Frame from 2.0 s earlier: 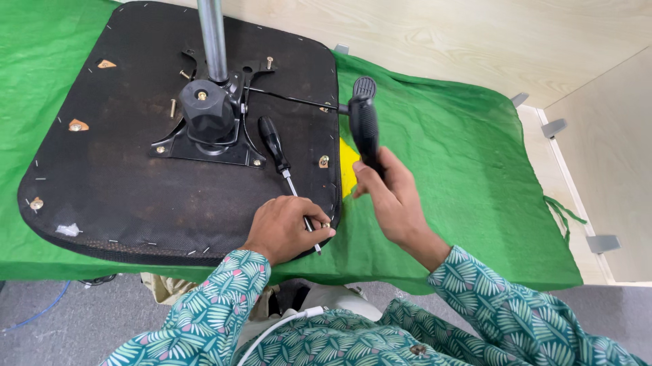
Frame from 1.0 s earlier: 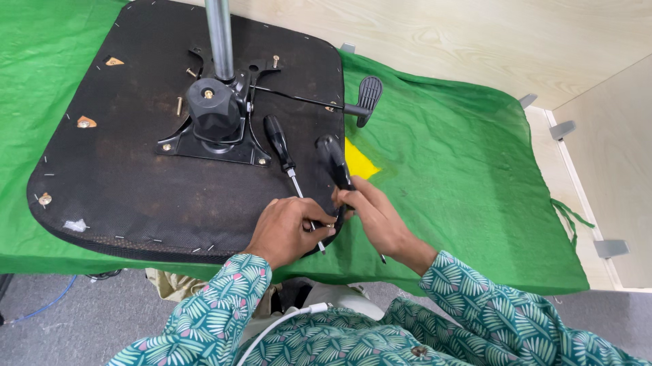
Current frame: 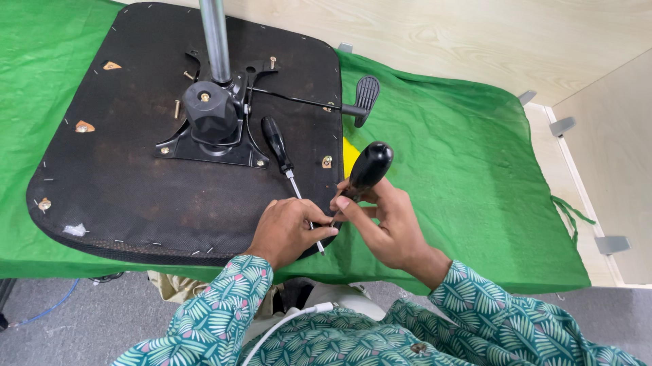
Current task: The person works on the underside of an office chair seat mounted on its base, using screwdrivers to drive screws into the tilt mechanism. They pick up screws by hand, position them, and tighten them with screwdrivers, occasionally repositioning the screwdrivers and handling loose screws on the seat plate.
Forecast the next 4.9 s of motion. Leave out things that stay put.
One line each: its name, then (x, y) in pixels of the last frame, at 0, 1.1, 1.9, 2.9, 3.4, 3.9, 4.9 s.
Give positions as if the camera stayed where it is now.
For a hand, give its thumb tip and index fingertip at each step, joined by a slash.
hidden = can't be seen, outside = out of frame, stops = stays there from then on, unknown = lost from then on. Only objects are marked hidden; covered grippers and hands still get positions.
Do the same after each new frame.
large black-handled screwdriver: (360, 182) (372, 184) (351, 202) (365, 175) (367, 185) (342, 186) (344, 203)
right hand: (344, 203)/(342, 188) (339, 197)/(352, 195) (336, 226)/(343, 220) (350, 185)/(347, 180) (349, 203)/(352, 186) (333, 208)/(330, 186) (332, 221)/(344, 221)

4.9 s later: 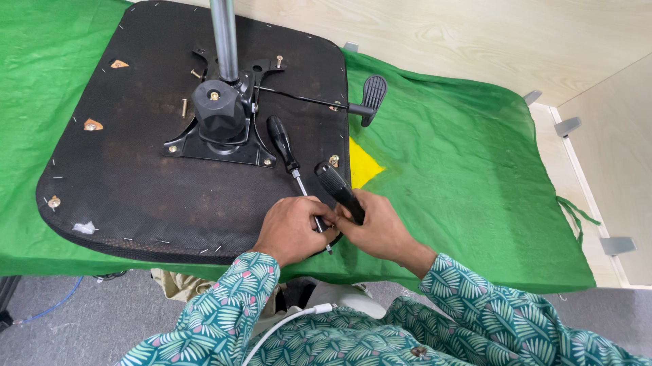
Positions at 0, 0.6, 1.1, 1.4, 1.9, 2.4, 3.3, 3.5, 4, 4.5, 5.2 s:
large black-handled screwdriver: (349, 202) (345, 205) (350, 204) (359, 177) (369, 178) (368, 182) (373, 178) (365, 177) (371, 190) (368, 184) (370, 180)
right hand: (338, 220)/(350, 219) (343, 225)/(349, 222) (341, 217)/(340, 218) (349, 187)/(346, 181) (353, 188)/(353, 181) (348, 192)/(349, 187) (355, 189)/(354, 184) (353, 195)/(349, 183) (347, 203)/(359, 189) (351, 201)/(344, 182) (348, 188)/(366, 197)

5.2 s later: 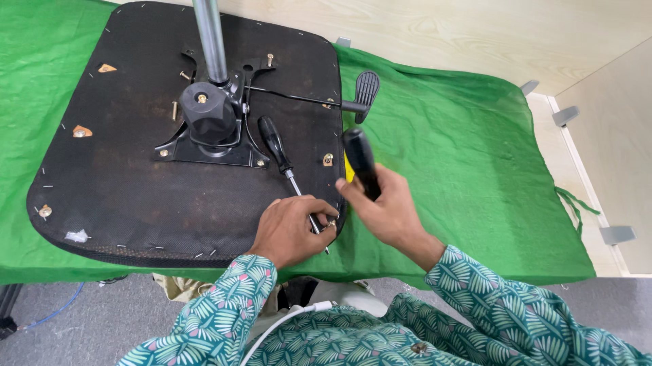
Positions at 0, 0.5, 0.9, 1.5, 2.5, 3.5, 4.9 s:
large black-handled screwdriver: (367, 177) (345, 202) (362, 170) (369, 175) (364, 180) (376, 162) (361, 172)
right hand: (345, 185)/(363, 195) (337, 222)/(346, 218) (354, 182)/(349, 181) (355, 180)/(352, 175) (341, 196)/(355, 180) (351, 173)/(355, 173) (340, 179)/(342, 175)

